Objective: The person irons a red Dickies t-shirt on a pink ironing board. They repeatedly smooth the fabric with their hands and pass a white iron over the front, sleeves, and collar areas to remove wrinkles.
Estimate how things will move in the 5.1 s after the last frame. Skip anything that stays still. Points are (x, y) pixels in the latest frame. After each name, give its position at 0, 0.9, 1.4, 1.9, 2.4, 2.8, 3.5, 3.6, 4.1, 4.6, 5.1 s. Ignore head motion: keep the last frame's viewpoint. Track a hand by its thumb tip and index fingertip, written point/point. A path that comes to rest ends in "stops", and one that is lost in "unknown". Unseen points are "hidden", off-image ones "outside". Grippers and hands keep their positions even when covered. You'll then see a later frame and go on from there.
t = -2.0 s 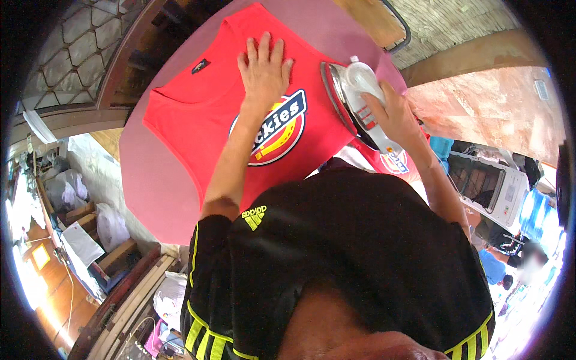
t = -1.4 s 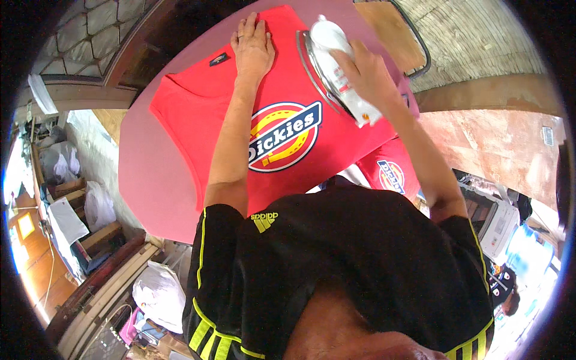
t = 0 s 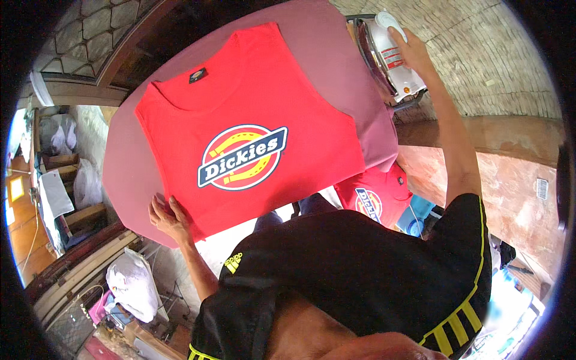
white clothes iron: (389, 59) (394, 65) (397, 66) (361, 62) (315, 57) (318, 60) (309, 54) (308, 58) (299, 56) (283, 60) (217, 98)
red Dickies sleeveless shirt: (245, 137) (233, 146) (248, 133) (246, 132) (242, 133) (242, 133) (241, 132) (240, 132) (242, 135) (237, 137) (242, 146)
left hand: (171, 198)/(154, 196) (180, 196)/(168, 193) (268, 45)/(269, 32) (264, 42)/(267, 30) (259, 42)/(258, 27) (260, 42)/(259, 27) (251, 37)/(252, 25) (246, 34)/(246, 27) (240, 30)/(241, 31) (183, 55)/(184, 46) (156, 79)/(151, 81)
right hand: (389, 29)/(396, 33) (390, 91)/(402, 79) (401, 42)/(403, 56) (358, 39)/(363, 36) (302, 32)/(315, 24) (308, 37)/(319, 30) (299, 30)/(307, 20) (296, 32)/(303, 19) (281, 28)/(296, 28) (273, 46)/(281, 42) (205, 94)/(210, 76)

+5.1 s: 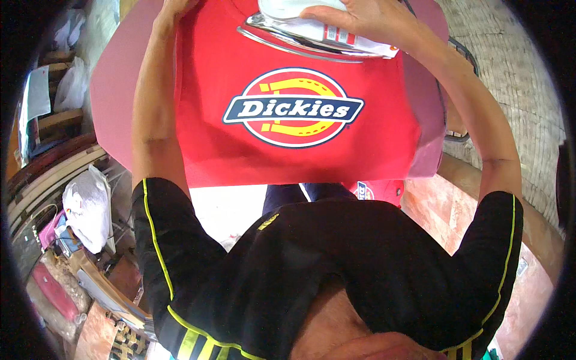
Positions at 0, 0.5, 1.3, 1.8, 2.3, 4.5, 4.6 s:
white clothes iron: (315, 29) (265, 35) (341, 7) outside outside (167, 137) (164, 145)
red Dickies sleeveless shirt: (292, 94) (291, 95) (285, 86) (286, 83) (289, 87) stops
left hand: outside outside outside outside outside (153, 176)/(154, 172) (153, 185)/(154, 179)
right hand: (309, 15)/(318, 1) (236, 27)/(260, 10) outside outside outside (166, 133)/(159, 109) (164, 142)/(156, 118)

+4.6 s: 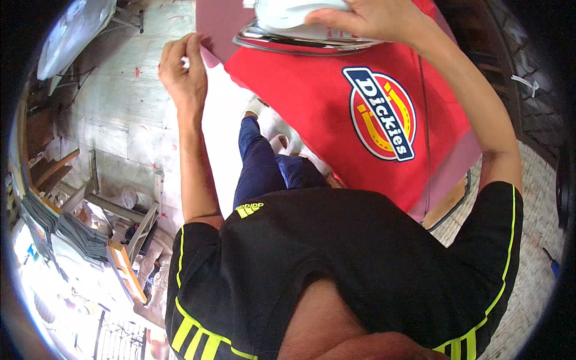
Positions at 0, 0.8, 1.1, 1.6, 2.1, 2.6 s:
white clothes iron: (308, 22) (398, 202) (333, 191) (348, 195) (392, 233) (443, 209)
left hand: (199, 38)/(203, 35) (316, 63)/(326, 38) (307, 64)/(322, 39) (300, 68)/(317, 36) (290, 59)/(309, 30) (277, 32)/(277, 3)
right hand: (322, 23)/(337, 4) (408, 215)/(417, 212) (335, 206)/(352, 198) (338, 215)/(355, 211) (411, 237)/(406, 235) (463, 207)/(455, 207)

